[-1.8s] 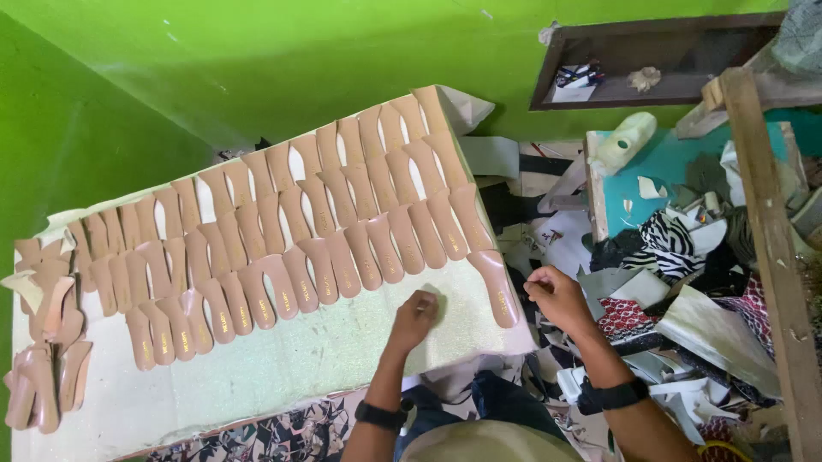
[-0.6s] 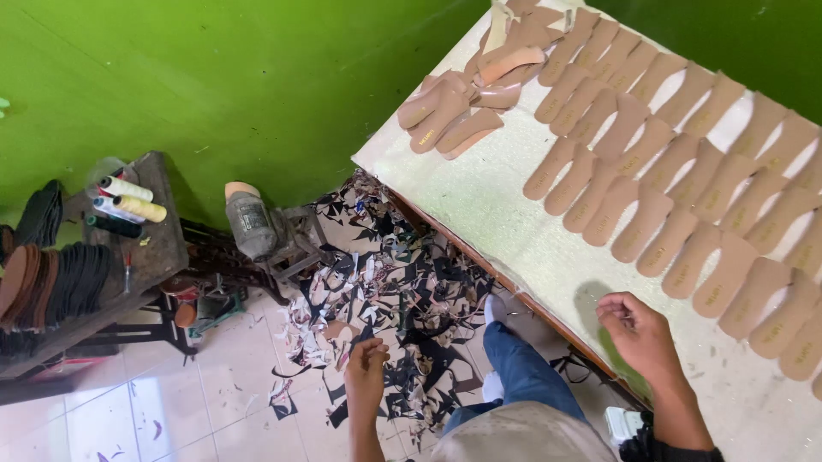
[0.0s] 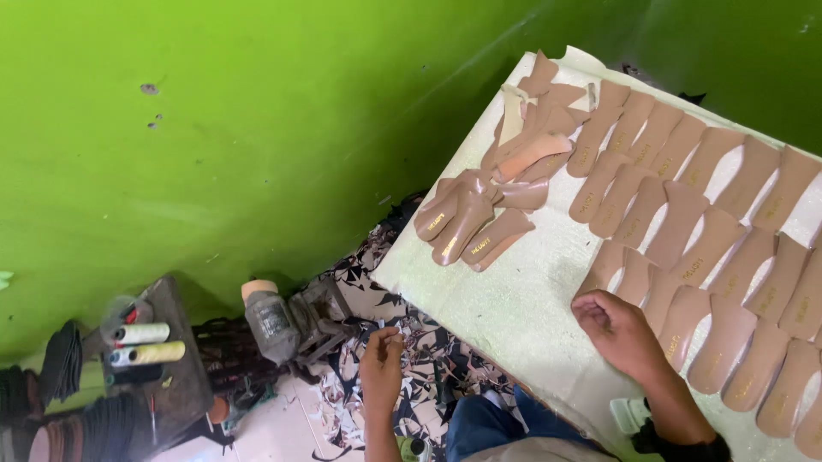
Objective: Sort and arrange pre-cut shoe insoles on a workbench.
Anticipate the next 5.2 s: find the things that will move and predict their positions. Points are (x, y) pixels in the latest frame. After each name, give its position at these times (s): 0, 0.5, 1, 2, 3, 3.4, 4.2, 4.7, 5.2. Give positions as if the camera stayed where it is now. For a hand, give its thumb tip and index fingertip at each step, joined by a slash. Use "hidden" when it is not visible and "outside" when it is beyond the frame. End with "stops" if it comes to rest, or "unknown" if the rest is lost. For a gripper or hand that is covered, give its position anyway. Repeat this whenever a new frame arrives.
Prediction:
tan insole with gold logo: (462, 221) (462, 221) (462, 221) (446, 243) (452, 256) (451, 259) (447, 255) (456, 262) (462, 269)
left hand: (397, 338)/(396, 332) (391, 238)/(394, 233) (407, 247)/(408, 238) (433, 244)/(453, 218) (441, 247)/(467, 220) (441, 250)/(469, 223) (440, 252)/(468, 219) (441, 244)/(467, 219) (455, 254)/(465, 238)
right hand: (581, 312)/(577, 301) (518, 263)/(520, 261) (470, 237)/(485, 231) (465, 234)/(467, 232) (475, 247)/(483, 234) (477, 246)/(486, 230) (474, 238)/(473, 225) (488, 254)/(487, 242) (496, 274)/(498, 268)

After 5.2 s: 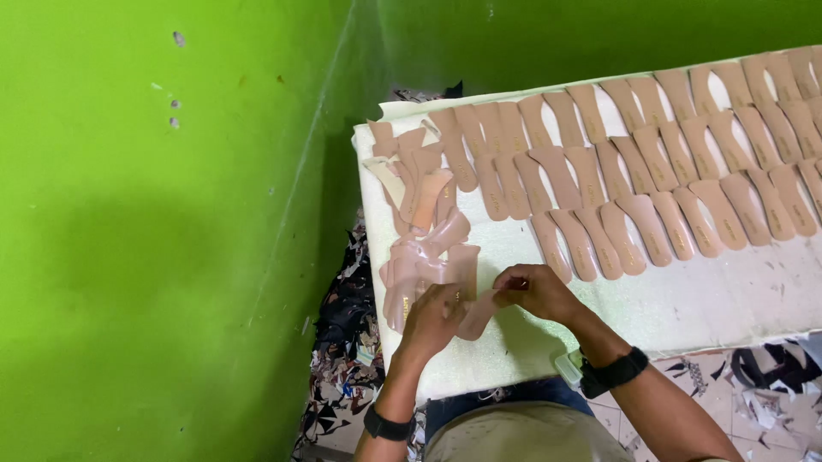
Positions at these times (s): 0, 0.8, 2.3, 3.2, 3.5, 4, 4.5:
tan insole with gold logo: (477, 314) (665, 412) outside outside outside stops
left hand: (460, 306)/(455, 285) (671, 399)/(651, 398) outside outside outside stops
right hand: (500, 298)/(497, 291) (703, 432)/(692, 409) outside outside outside outside outside

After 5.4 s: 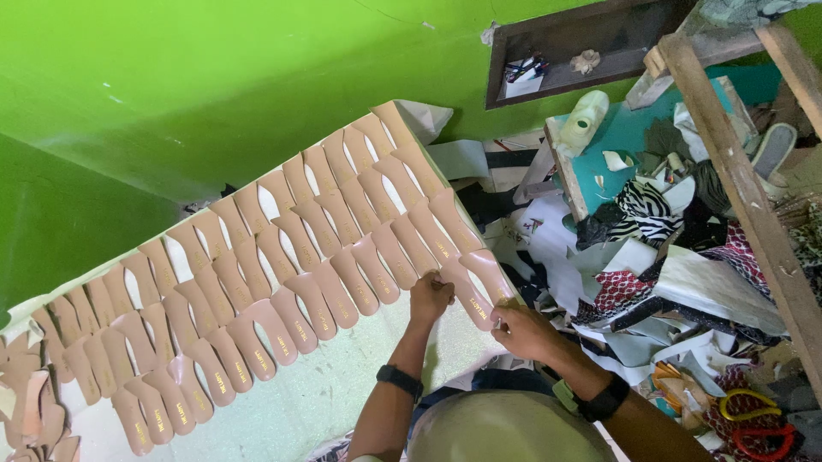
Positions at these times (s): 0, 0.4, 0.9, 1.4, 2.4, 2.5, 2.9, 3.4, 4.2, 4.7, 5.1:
left hand: (450, 284)/(446, 288) (449, 285)/(442, 287) (395, 332)/(392, 327) outside outside outside outside outside outside outside outside
right hand: (495, 333)/(496, 322) (497, 334)/(496, 321) (481, 343)/(478, 328) (369, 415)/(364, 402) outside outside outside/(72, 461) outside outside outside outside

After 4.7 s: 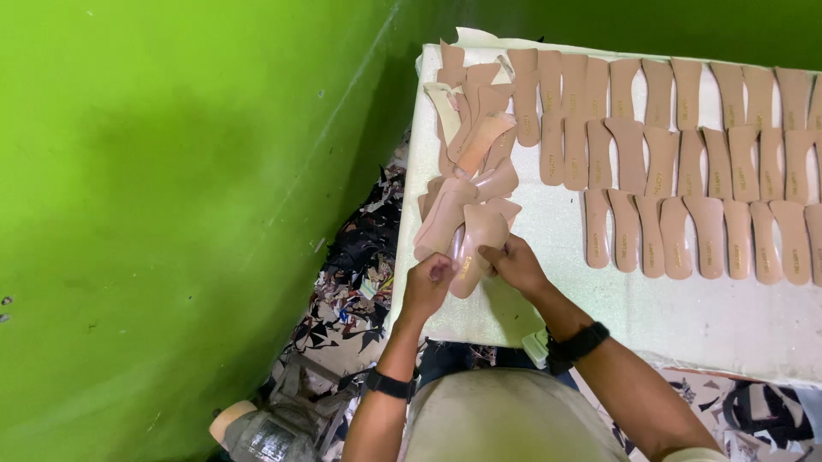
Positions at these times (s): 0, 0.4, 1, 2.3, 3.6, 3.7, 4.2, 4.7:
tan insole with gold logo: (478, 246) (480, 263) (501, 253) (510, 270) hidden hidden (510, 332) hidden
tan insole with gold logo: (443, 218) (445, 213) (450, 222) (434, 256) (501, 292) (517, 300) (655, 393) outside
left hand: (454, 266)/(449, 263) (440, 248)/(437, 229) (456, 240)/(455, 240) (401, 239)/(398, 232) (477, 263)/(469, 248) (495, 269)/(488, 249) (660, 359)/(658, 328) outside
right hand: (482, 248)/(483, 251) (485, 256)/(482, 255) (511, 240)/(499, 245) (523, 242)/(514, 244) (517, 306)/(512, 304) (531, 313)/(525, 311) (660, 428)/(654, 419) outside

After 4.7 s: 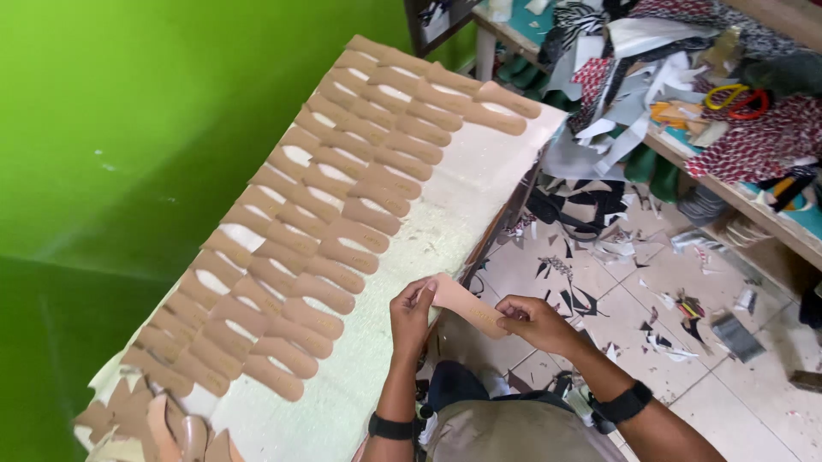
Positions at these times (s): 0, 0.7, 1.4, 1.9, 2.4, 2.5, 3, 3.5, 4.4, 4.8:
tan insole with gold logo: (467, 305) (477, 184) (453, 151) (462, 131) (465, 129) (465, 127) (469, 126) (470, 124) (468, 117) (468, 114)
left hand: (433, 286)/(431, 277) (444, 166)/(447, 165) (433, 141)/(427, 137) (440, 123)/(436, 127) (440, 127)/(437, 130) (441, 124)/(437, 128) (445, 120)/(443, 125) (446, 124)/(443, 127) (444, 120)/(439, 116) (445, 117)/(433, 109)
right hand: (498, 322)/(494, 320) (505, 205)/(507, 213) (484, 163)/(489, 172) (493, 136)/(495, 140) (498, 139)/(506, 146) (497, 136)/(503, 144) (500, 142)/(503, 149) (501, 137)/(502, 142) (501, 135)/(495, 135) (501, 132)/(494, 134)

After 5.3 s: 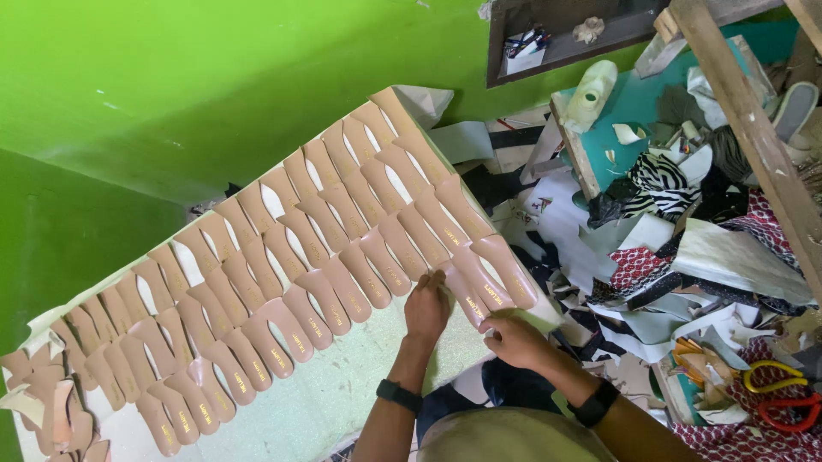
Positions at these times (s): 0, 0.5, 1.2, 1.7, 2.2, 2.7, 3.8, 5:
left hand: (440, 289)/(443, 278) (415, 315)/(417, 303) outside outside outside outside outside outside
right hand: (486, 340)/(482, 331) (482, 341)/(481, 335) (336, 432)/(341, 417) outside outside outside (93, 455)/(109, 448) outside

